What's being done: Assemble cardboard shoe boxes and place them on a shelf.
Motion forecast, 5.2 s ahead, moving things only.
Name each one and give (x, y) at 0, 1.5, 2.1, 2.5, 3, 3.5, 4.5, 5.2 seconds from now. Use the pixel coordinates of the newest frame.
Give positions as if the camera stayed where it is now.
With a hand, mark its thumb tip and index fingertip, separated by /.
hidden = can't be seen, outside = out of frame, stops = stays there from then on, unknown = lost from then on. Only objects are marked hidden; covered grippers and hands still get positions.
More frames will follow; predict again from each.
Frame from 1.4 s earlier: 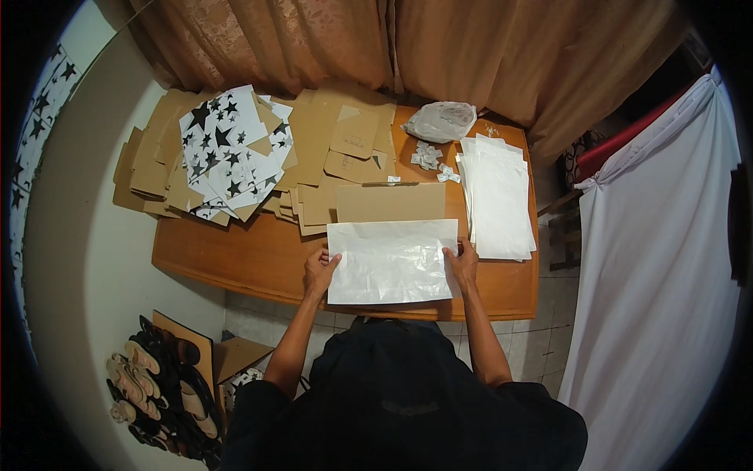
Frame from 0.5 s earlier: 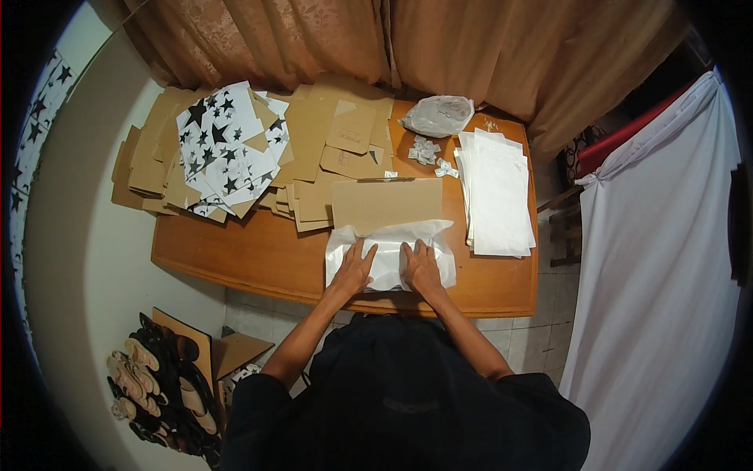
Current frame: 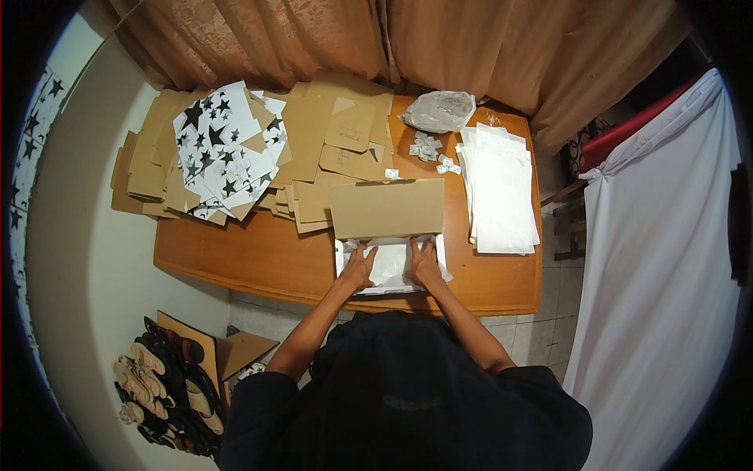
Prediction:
star-patterned shoe box: (388, 239) (388, 238) (370, 238) (342, 240) stops
white tissue paper sheet: (389, 263) (391, 267) (348, 261) stops
small silica gel packet: hidden hidden hidden hidden hidden hidden (423, 203) (353, 251)
left hand: (371, 288)/(375, 247) (381, 252)/(380, 243) (327, 264)/(321, 256) (298, 265)/(292, 254) (416, 220)/(412, 210) (417, 205)/(411, 198) (426, 207)/(423, 197) (351, 257)/(348, 250)
right hand: (405, 276)/(413, 239) (416, 252)/(419, 238) (427, 251)/(431, 239) (402, 249)/(406, 235) (437, 227)/(441, 218) (429, 206)/(432, 200) (430, 206)/(430, 204) (363, 253)/(362, 247)

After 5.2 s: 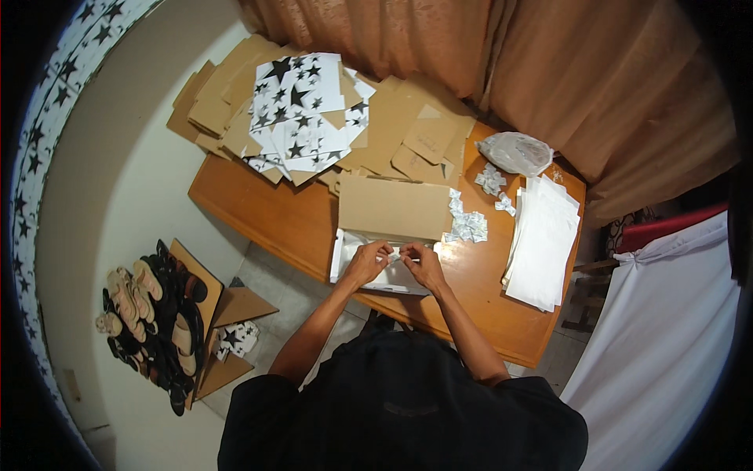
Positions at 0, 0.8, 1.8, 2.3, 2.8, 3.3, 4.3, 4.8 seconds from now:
star-patterned shoe box: (389, 235) (387, 240) (383, 269) (384, 259) stops
small silica gel packet: (394, 254) (381, 265) hidden hidden hidden hidden hidden hidden
left hand: (390, 260)/(389, 252) (380, 181)/(384, 167) (362, 275)/(371, 270) (358, 281)/(367, 275) (361, 279)/(369, 274) (366, 287)/(372, 278) (371, 281)/(372, 277) (389, 306)/(388, 297)
right hand: (402, 260)/(403, 254) (412, 193)/(415, 173) (397, 283)/(401, 275) (397, 288)/(397, 280) (392, 290)/(393, 282) (385, 298)/(385, 282) (387, 286)/(387, 283) (419, 269)/(427, 255)

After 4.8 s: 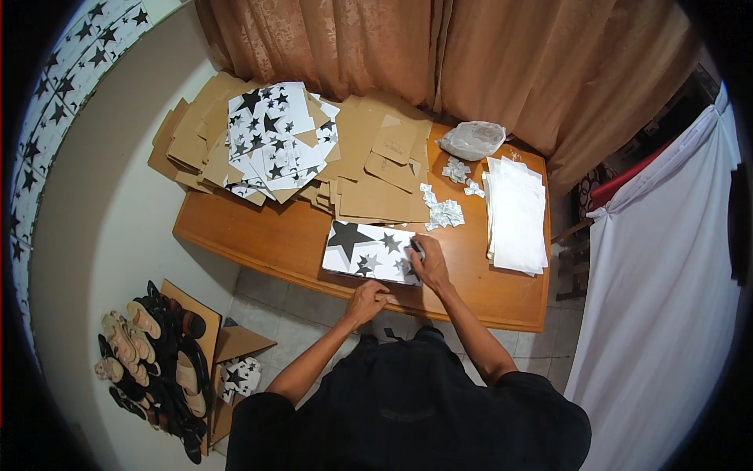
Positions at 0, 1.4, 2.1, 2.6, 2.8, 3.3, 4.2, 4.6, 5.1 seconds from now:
star-patterned shoe box: (373, 252) (243, 364) hidden hidden hidden hidden hidden hidden hidden
left hand: (387, 299)/(384, 291) (286, 382)/(250, 393) unknown
right hand: (408, 255)/(413, 241) (293, 332)/(262, 298) unknown

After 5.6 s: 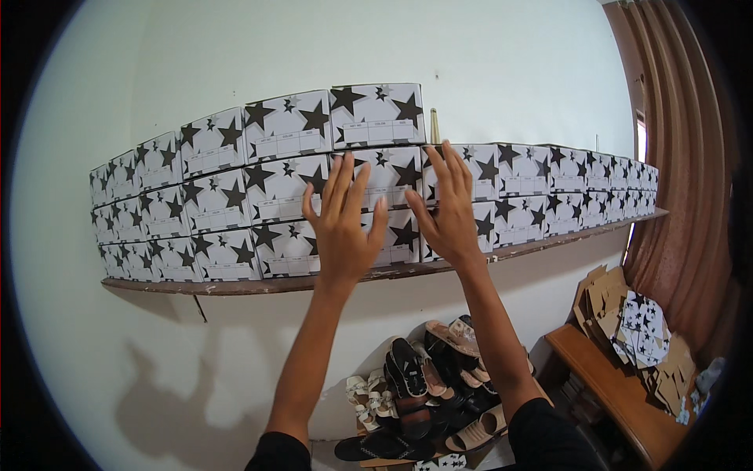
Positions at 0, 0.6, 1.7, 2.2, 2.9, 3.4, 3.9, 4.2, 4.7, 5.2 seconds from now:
star-patterned shoe box: (641, 326) (641, 326) (641, 326) (641, 326) (637, 326) (649, 316) (665, 315) (669, 320) (678, 328) (689, 352)
left hand: (380, 202)/(365, 169) (479, 377)/(480, 365) (631, 368)/(629, 365) (635, 346)/(632, 346) (631, 356)/(627, 355) (641, 346)/(646, 334) (640, 308)/(644, 295) (656, 297)/(655, 298) (681, 292)/(678, 293) (674, 339)/(674, 340)
right hand: (411, 192)/(436, 148) (537, 381)/(552, 361) (648, 379)/(653, 376) (651, 353)/(655, 355) (641, 367)/(651, 370) (662, 337)/(661, 342) (686, 324)/(685, 326) (691, 330)/(689, 331) (670, 359)/(679, 358) (693, 377)/(697, 371)

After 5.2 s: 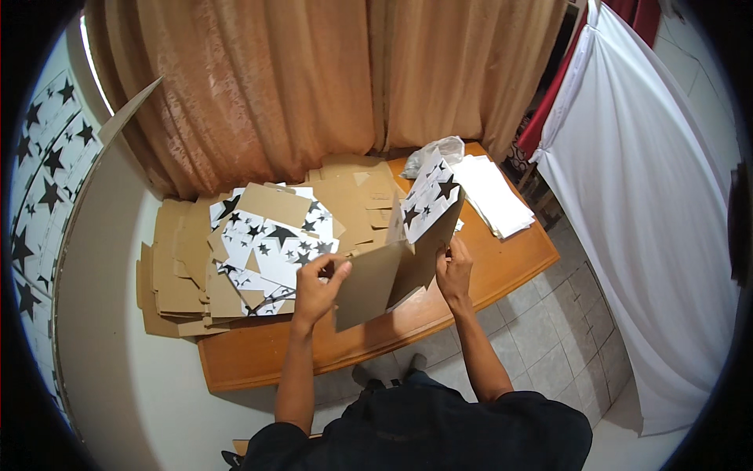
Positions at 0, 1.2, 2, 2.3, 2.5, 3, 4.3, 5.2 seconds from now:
star-patterned shoe box: (402, 250) (523, 265) (506, 224) (485, 233) (479, 239) (469, 253) (468, 259) (474, 258)
left hand: (347, 268)/(346, 266) (531, 329)/(534, 268) (470, 254)/(470, 233) (458, 265)/(450, 238) (459, 272)/(445, 245) (470, 293)/(449, 262) (476, 300)/(470, 259) (486, 297)/(481, 265)
right hand: (441, 249)/(440, 234) (549, 270)/(528, 258) (547, 226)/(541, 215) (520, 233)/(516, 224) (509, 240)/(506, 233) (493, 259)/(492, 245) (470, 260)/(471, 228) (472, 251)/(472, 227)

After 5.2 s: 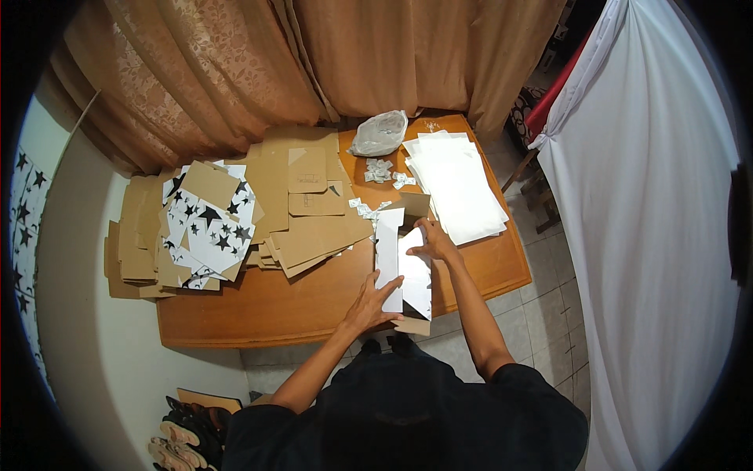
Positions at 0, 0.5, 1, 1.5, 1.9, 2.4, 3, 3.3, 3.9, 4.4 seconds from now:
star-patterned shoe box: (402, 266) (404, 261) (389, 262) (386, 267) (387, 266) (388, 269) (385, 266) (387, 267) (392, 266) (394, 270)
left hand: (400, 318)/(402, 280) (404, 294)/(402, 268) (397, 306)/(382, 266) (394, 299)/(382, 268) (387, 286)/(386, 264) (391, 286)/(391, 277) (391, 285)/(391, 276) (391, 287)/(392, 270) (394, 287)/(392, 251) (392, 287)/(389, 254)
right hand: (408, 255)/(417, 225) (409, 260)/(418, 232) (394, 254)/(401, 223) (393, 259)/(400, 238) (398, 312)/(402, 301) (406, 288)/(415, 286) (401, 287)/(408, 283) (401, 286)/(408, 270) (387, 216)/(388, 194) (396, 238)/(385, 236)

